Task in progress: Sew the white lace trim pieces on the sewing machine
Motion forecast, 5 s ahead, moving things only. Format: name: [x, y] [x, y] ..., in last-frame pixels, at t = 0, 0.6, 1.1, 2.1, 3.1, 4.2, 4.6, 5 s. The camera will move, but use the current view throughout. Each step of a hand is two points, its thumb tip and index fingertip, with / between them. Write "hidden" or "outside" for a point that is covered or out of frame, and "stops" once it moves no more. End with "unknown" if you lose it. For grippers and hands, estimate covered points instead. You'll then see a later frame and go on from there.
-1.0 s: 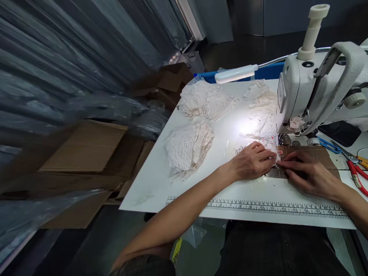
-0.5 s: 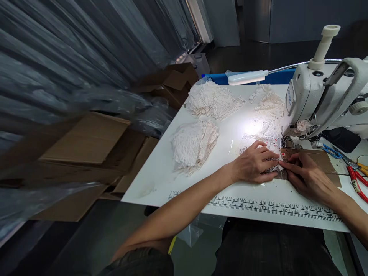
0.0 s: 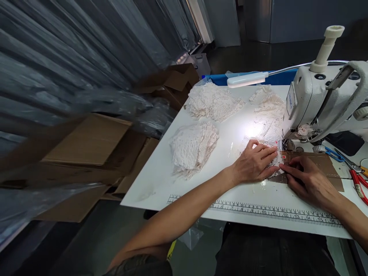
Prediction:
white lace piece: [269, 158] [271, 153] [270, 153] [270, 152] [265, 150] [271, 150] [271, 147] [271, 147]
left hand: [280, 167]/[278, 155] [280, 162]/[279, 151] [278, 157]/[281, 148] [278, 158]/[282, 150] stops
right hand: [288, 175]/[279, 166] [288, 171]/[280, 162] [287, 167]/[280, 158] [287, 167]/[279, 158] [286, 167]/[277, 158] [288, 167]/[279, 159] stops

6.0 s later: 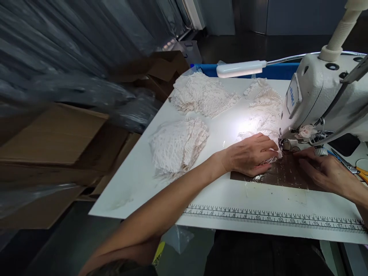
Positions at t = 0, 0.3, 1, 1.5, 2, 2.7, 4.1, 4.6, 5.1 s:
white lace piece: [269, 141] [266, 135] [268, 139] [267, 140] [268, 140] [268, 140] [263, 130] stops
blue thread snips: [331, 156] [331, 156] [331, 156] [331, 156] [331, 156] [331, 156] [286, 147] [283, 144] [289, 153]
left hand: [274, 161]/[277, 156] [276, 145]/[274, 148] [279, 154]/[276, 156] [279, 156]/[275, 157] [280, 156]/[275, 158] [277, 159]/[277, 158] [275, 147]/[274, 136] [274, 147]/[274, 134] [279, 156]/[277, 139]
right hand: [300, 159]/[292, 158] [290, 159]/[287, 156] [287, 168]/[279, 160] [288, 167]/[279, 161] [299, 157]/[289, 154] [290, 164]/[282, 156] [283, 149]/[288, 152] [280, 147]/[285, 148] [291, 156]/[293, 158]

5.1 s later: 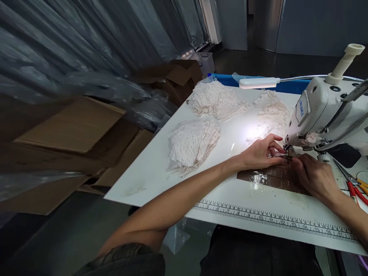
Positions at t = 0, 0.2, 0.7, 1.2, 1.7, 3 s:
blue thread snips: [292, 159] [303, 162] [333, 172] stops
left hand: [283, 160]/[282, 145] [283, 161]/[277, 158] [282, 159]/[279, 161] [282, 159]/[280, 162] [282, 159]/[279, 162] [278, 164]/[279, 157]
right hand: [295, 160]/[297, 164] [315, 165]/[318, 167] [296, 164]/[286, 157] [297, 166]/[284, 158] [296, 167]/[284, 161] [290, 167]/[285, 157]

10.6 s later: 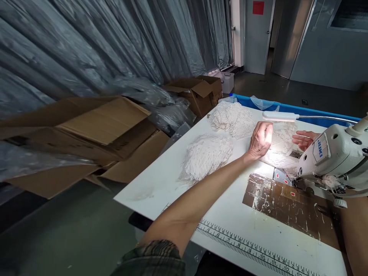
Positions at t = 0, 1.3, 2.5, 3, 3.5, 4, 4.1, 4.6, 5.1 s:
white lace piece: [281, 148] [290, 156] stops
white lace piece: hidden hidden [259, 206] [259, 206] [290, 219] [298, 234] [300, 236] [298, 242] [279, 200]
white lace piece: hidden hidden hidden [208, 161] [271, 184] [256, 174] [248, 174] stops
left hand: [271, 128]/[274, 130] [254, 151]/[259, 137] [237, 161]/[239, 153] [209, 154]/[206, 159] [294, 198]/[292, 202] [282, 188]/[278, 188] [292, 203]/[287, 204] [310, 227]/[313, 233] [286, 182]/[286, 181]

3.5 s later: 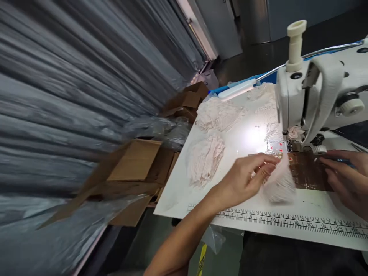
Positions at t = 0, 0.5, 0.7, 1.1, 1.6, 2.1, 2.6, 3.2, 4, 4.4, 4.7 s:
white lace piece: [281, 182] [299, 192] [301, 193] [293, 199] [275, 168] [282, 166] stops
white lace piece: [244, 159] [240, 155] [233, 157] stops
left hand: [270, 164]/[273, 167] [271, 157]/[270, 159] [284, 167]/[282, 170] [290, 184]/[297, 188] [272, 151]/[275, 149] [284, 164]/[280, 159] [285, 166]/[286, 159] [281, 165]/[280, 167] [282, 164]/[284, 166] [282, 166]/[282, 167] [284, 165]/[283, 159]

